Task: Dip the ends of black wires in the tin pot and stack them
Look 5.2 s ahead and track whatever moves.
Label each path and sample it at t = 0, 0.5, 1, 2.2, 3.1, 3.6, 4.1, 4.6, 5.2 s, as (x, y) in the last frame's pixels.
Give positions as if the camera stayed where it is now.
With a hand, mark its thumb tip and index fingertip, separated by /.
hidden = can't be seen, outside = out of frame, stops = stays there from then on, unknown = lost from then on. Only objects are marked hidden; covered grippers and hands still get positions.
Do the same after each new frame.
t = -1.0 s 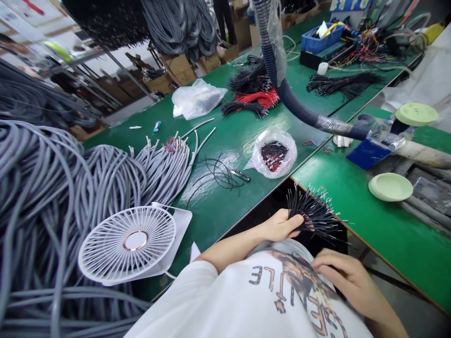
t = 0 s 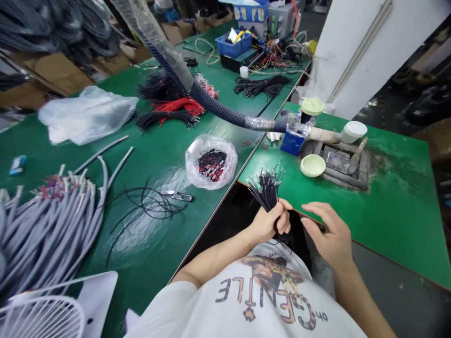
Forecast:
large bundle of black wires: (268, 198) (269, 208) (261, 204) (252, 198) (259, 198) stops
small bunch of black wires: hidden hidden (281, 205) hidden (282, 222) stops
left hand: (283, 203)/(293, 209) (283, 219)/(280, 234) (272, 207)/(280, 214) (267, 199)/(272, 203) (276, 203)/(275, 209) stops
right hand: (304, 218)/(302, 206) (282, 214)/(281, 214) (280, 206)/(279, 211) unknown

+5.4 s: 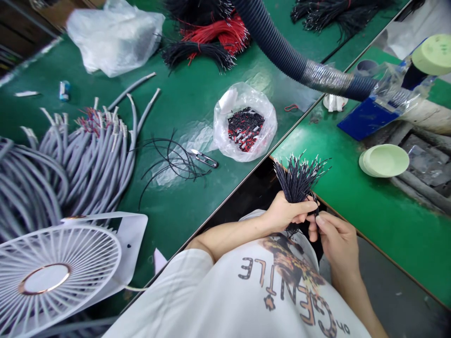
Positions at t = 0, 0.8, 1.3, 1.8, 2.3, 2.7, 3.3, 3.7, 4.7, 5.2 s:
large bundle of black wires: (296, 189) (295, 188) (294, 188) (296, 189) (295, 190) (292, 188) (283, 188) (283, 186) hidden hidden
small bunch of black wires: (318, 222) (323, 217) (320, 218) (321, 218) (324, 216) (397, 227) (449, 192) (449, 188) outside outside
left hand: (322, 204)/(312, 206) (320, 203)/(316, 203) (319, 200)/(311, 205) (319, 203)/(310, 205) (322, 202)/(315, 205) (318, 201)/(314, 201) (307, 200)/(304, 201) (308, 199)/(305, 200) unknown
right hand: (315, 219)/(311, 232) (320, 216)/(314, 218) (320, 218)/(312, 221) (319, 217)/(311, 220) (325, 216)/(318, 218) (402, 223)/(397, 231) (408, 170)/(408, 181) (401, 170)/(402, 180) outside (450, 167)/(449, 171)

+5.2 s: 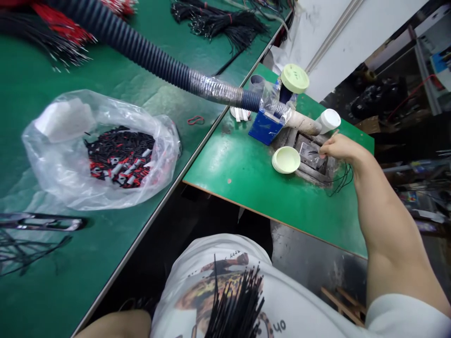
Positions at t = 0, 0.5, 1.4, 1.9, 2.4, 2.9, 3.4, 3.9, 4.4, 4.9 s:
large bundle of black wires: hidden hidden (220, 227) (215, 222) (203, 225) (197, 220) (200, 220) (201, 214) (205, 213) (205, 212)
small bunch of black wires: (344, 166) (352, 165) (301, 206) stops
small bunch of black wires: hidden hidden hidden hidden hidden hidden (237, 220) (256, 216) (246, 224) (246, 224)
right hand: (321, 154)/(321, 156) (336, 156)/(335, 162) (238, 224)/(242, 232) (249, 207)/(248, 214) (218, 153)/(210, 160) (225, 210)/(229, 218) (249, 207)/(242, 213) (254, 221)/(248, 224) (244, 226)/(241, 235) (242, 222)/(243, 237)

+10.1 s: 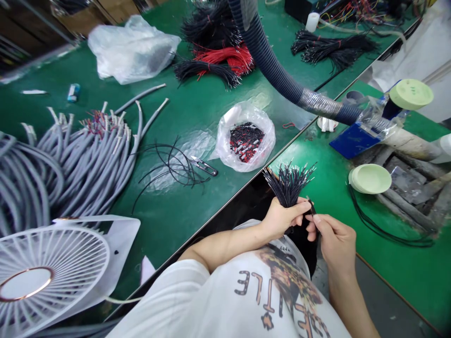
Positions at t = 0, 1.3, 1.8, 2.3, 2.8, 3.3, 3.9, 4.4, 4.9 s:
small bunch of black wires: (315, 222) (323, 219) (424, 239) (428, 210) (426, 207) outside outside outside (400, 230)
left hand: (312, 202)/(309, 207) (317, 205)/(314, 210) (313, 207)/(312, 206) (308, 205)/(307, 206) (307, 205)/(306, 205) (308, 205)/(306, 206) (307, 203)/(305, 204) (309, 205)/(307, 206) (311, 214)/(309, 214)
right hand: (314, 216)/(308, 225) (322, 216)/(316, 219) (400, 211)/(394, 218) (385, 185)/(388, 194) (382, 184)/(385, 192) (442, 189)/(445, 200) (430, 186)/(429, 193) outside (358, 205)/(361, 202)

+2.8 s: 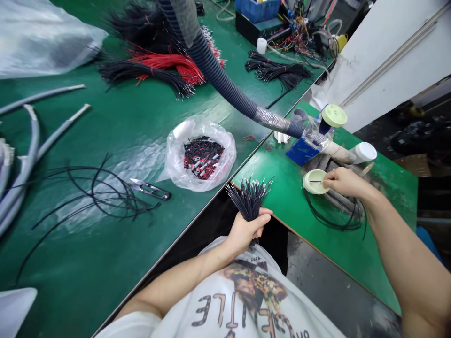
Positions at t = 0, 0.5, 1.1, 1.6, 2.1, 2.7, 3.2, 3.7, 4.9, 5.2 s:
large bundle of black wires: (249, 207) (249, 207) (249, 206) (251, 207) (251, 214) (251, 221) (250, 219) (251, 218) (258, 218) (252, 211)
small bunch of black wires: (352, 199) (390, 200) (379, 196) (415, 209) (340, 221) hidden hidden hidden hidden hidden
small bunch of black wires: hidden hidden hidden hidden hidden (272, 216) (271, 218) (277, 222) (280, 227) (324, 252)
left hand: (270, 214)/(270, 213) (270, 214)/(271, 214) (270, 212)/(270, 213) (272, 214)/(271, 214) (273, 224)/(273, 223) (271, 232)/(264, 244) (268, 223)/(268, 241) (270, 222)/(269, 233) (273, 221)/(275, 236) (270, 216)/(270, 221)
right hand: (325, 184)/(328, 190) (360, 183)/(362, 191) (354, 181)/(354, 186) (388, 198)/(391, 202) (311, 205)/(313, 202) (265, 224)/(265, 225) (269, 220)/(269, 220) (275, 223)/(273, 226) (286, 223)/(282, 226) (320, 247)/(317, 249)

